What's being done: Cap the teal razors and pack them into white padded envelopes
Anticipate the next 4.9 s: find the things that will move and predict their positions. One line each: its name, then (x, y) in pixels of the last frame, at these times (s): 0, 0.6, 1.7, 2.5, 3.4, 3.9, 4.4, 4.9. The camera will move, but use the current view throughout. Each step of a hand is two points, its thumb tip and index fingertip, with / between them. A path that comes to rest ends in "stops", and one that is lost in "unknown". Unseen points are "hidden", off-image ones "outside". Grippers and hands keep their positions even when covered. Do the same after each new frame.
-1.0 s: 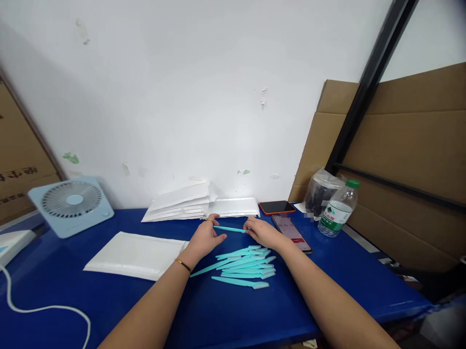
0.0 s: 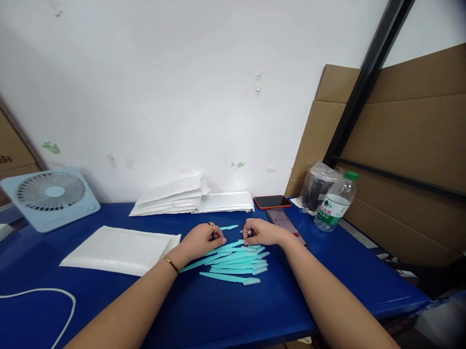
teal razor: (229, 246) (225, 233) hidden hidden hidden hidden hidden hidden
teal razor: hidden hidden (235, 253) (229, 242) hidden hidden hidden hidden
teal razor: hidden hidden hidden (233, 255) (235, 252) (226, 235) hidden hidden
teal razor: hidden hidden hidden hidden hidden (240, 258) (223, 232) hidden
teal razor: hidden hidden hidden hidden hidden hidden (243, 258) (236, 250)
left hand: (224, 239)/(222, 241) (225, 246)/(221, 245) (219, 241)/(216, 240) (223, 240)/(223, 244) (230, 253)/(226, 253) (224, 243)/(221, 241) (218, 236)/(215, 236) (232, 251)/(228, 252)
right hand: (247, 245)/(246, 241) (247, 245)/(247, 240) (243, 238)/(243, 239) (249, 238)/(248, 238) (248, 254)/(250, 249) (260, 251)/(259, 244) (254, 234)/(255, 233) (256, 255)/(255, 250)

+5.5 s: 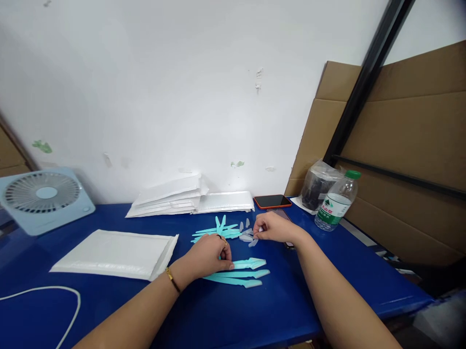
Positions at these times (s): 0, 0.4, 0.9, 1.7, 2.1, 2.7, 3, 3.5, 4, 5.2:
teal razor: (239, 263) (235, 253) (231, 250) hidden hidden hidden hidden hidden hidden hidden
teal razor: (242, 266) (236, 255) (231, 258) (230, 248) (232, 249) hidden hidden hidden hidden hidden
teal razor: (240, 274) (240, 274) (240, 274) (240, 274) (239, 270) (232, 245) hidden hidden hidden hidden
teal razor: (232, 281) (232, 281) (232, 281) (232, 281) (232, 281) (234, 281) (233, 260) hidden hidden hidden
left hand: (235, 267)/(230, 264) (226, 256)/(224, 257) (223, 257)/(219, 257) (222, 250)/(218, 249) (232, 270)/(228, 266) (231, 276)/(227, 265) (225, 259)/(220, 260) (233, 256)/(229, 230) (219, 238)/(225, 240) (217, 238)/(215, 239)
right hand: (256, 237)/(256, 237) (250, 257)/(249, 250) (249, 250)/(250, 246) (251, 247)/(252, 243) (266, 273)/(260, 261) (257, 250)/(258, 245) (253, 268)/(252, 260) (251, 222)/(244, 222) (253, 226)/(251, 226) (249, 232)/(246, 233)

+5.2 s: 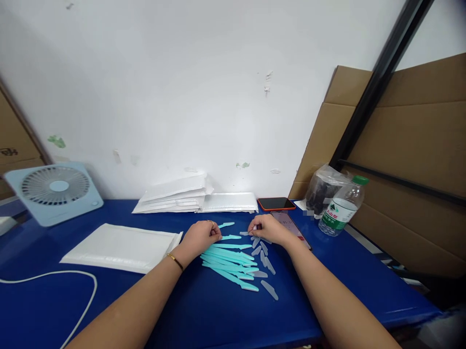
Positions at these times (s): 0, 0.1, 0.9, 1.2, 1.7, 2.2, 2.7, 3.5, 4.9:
translucent razor cap: hidden hidden hidden hidden hidden hidden hidden (242, 228) (245, 215)
translucent razor cap: hidden hidden (254, 239) (250, 236) (244, 236) hidden hidden hidden hidden
left hand: (220, 238)/(219, 239) (221, 236)/(219, 237) (226, 244)/(225, 242) (223, 236)/(221, 240) (222, 233)/(221, 239) (228, 248)/(227, 246) (224, 242)/(221, 243) (226, 235)/(223, 236) (226, 228)/(221, 229)
right hand: (252, 233)/(249, 234) (250, 235)/(249, 236) (257, 238)/(255, 235) (254, 237)/(254, 236) (249, 238)/(248, 237) (262, 241)/(261, 238) (258, 233)/(252, 234) (243, 231)/(242, 228) (250, 213)/(249, 212)

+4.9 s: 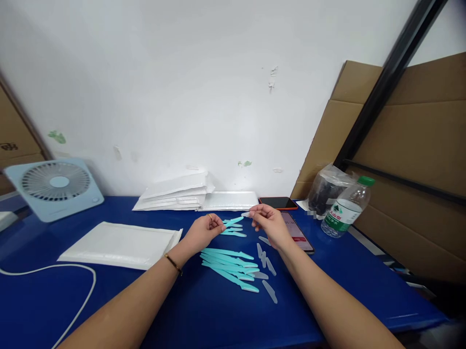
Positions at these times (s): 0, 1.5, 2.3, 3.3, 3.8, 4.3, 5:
translucent razor cap: (259, 250) (259, 250) (259, 250) (259, 250) (259, 250) (259, 250) (245, 244)
translucent razor cap: hidden hidden (277, 238) (254, 211) (250, 215) hidden hidden
left hand: (227, 227)/(222, 228) (228, 227)/(225, 229) (225, 236)/(227, 231) (222, 220)/(217, 229) (224, 219)/(218, 233) (227, 242)/(226, 237) (228, 246)/(224, 246)
right hand: (252, 213)/(251, 212) (251, 213)/(252, 215) (267, 228)/(265, 226) (260, 211)/(262, 208) (252, 220)/(252, 218) (262, 250)/(256, 246) (249, 248)/(248, 245)

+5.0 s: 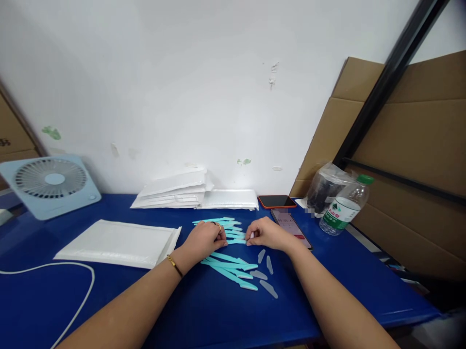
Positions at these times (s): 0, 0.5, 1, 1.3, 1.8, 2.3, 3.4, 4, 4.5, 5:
translucent razor cap: (258, 274) (258, 274) (258, 274) (258, 274) (258, 274) (258, 274) (258, 274) (254, 258) (246, 247) (245, 249)
translucent razor cap: (269, 264) (269, 264) (269, 264) (269, 264) (269, 264) (256, 252) (246, 242) hidden hidden hidden
translucent razor cap: (261, 256) (260, 256) (247, 240) (246, 245) (242, 241) hidden hidden hidden hidden hidden
left hand: (227, 243)/(223, 244) (229, 255)/(227, 251) (222, 243)/(219, 243) (219, 242)/(216, 243) (229, 244)/(228, 242) (229, 252)/(226, 251) (227, 246)/(225, 247) stops
right hand: (247, 245)/(247, 243) (262, 256)/(258, 250) (255, 243)/(254, 243) (251, 247)/(253, 246) (246, 245)/(246, 242) (260, 258)/(257, 251) (249, 245)/(245, 243) (258, 264)/(257, 259) (251, 249)/(247, 248) (253, 248)/(247, 250)

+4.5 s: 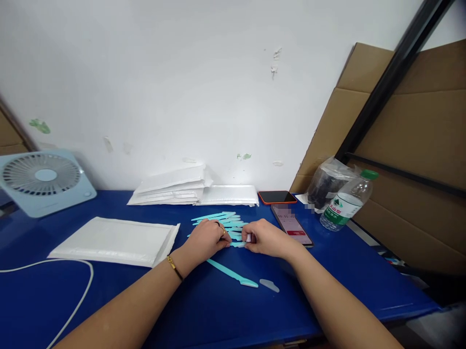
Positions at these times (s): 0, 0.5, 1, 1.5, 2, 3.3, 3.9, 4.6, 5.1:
teal razor: (231, 272) (231, 272) (231, 272) (235, 265) (230, 224) hidden hidden hidden hidden
translucent razor cap: (269, 285) (269, 285) (269, 285) (262, 276) (251, 227) hidden hidden hidden hidden
bunch of capped teal razors: hidden hidden hidden (225, 227) (225, 227) (229, 231) (229, 234) (222, 237) (203, 259)
left hand: (229, 243)/(231, 245) (227, 243)/(228, 246) (230, 242)/(231, 242) (228, 266)/(230, 265) (225, 223)/(225, 227) (226, 241)/(229, 222) (228, 244)/(228, 235) (243, 240)/(232, 252) (227, 231)/(230, 230)
right hand: (251, 246)/(247, 244) (253, 245)/(247, 246) (247, 242)/(242, 243) (266, 279)/(260, 273) (257, 236)/(250, 229) (233, 247)/(229, 216) (234, 228)/(229, 223) (203, 244)/(194, 204) (226, 266)/(227, 206)

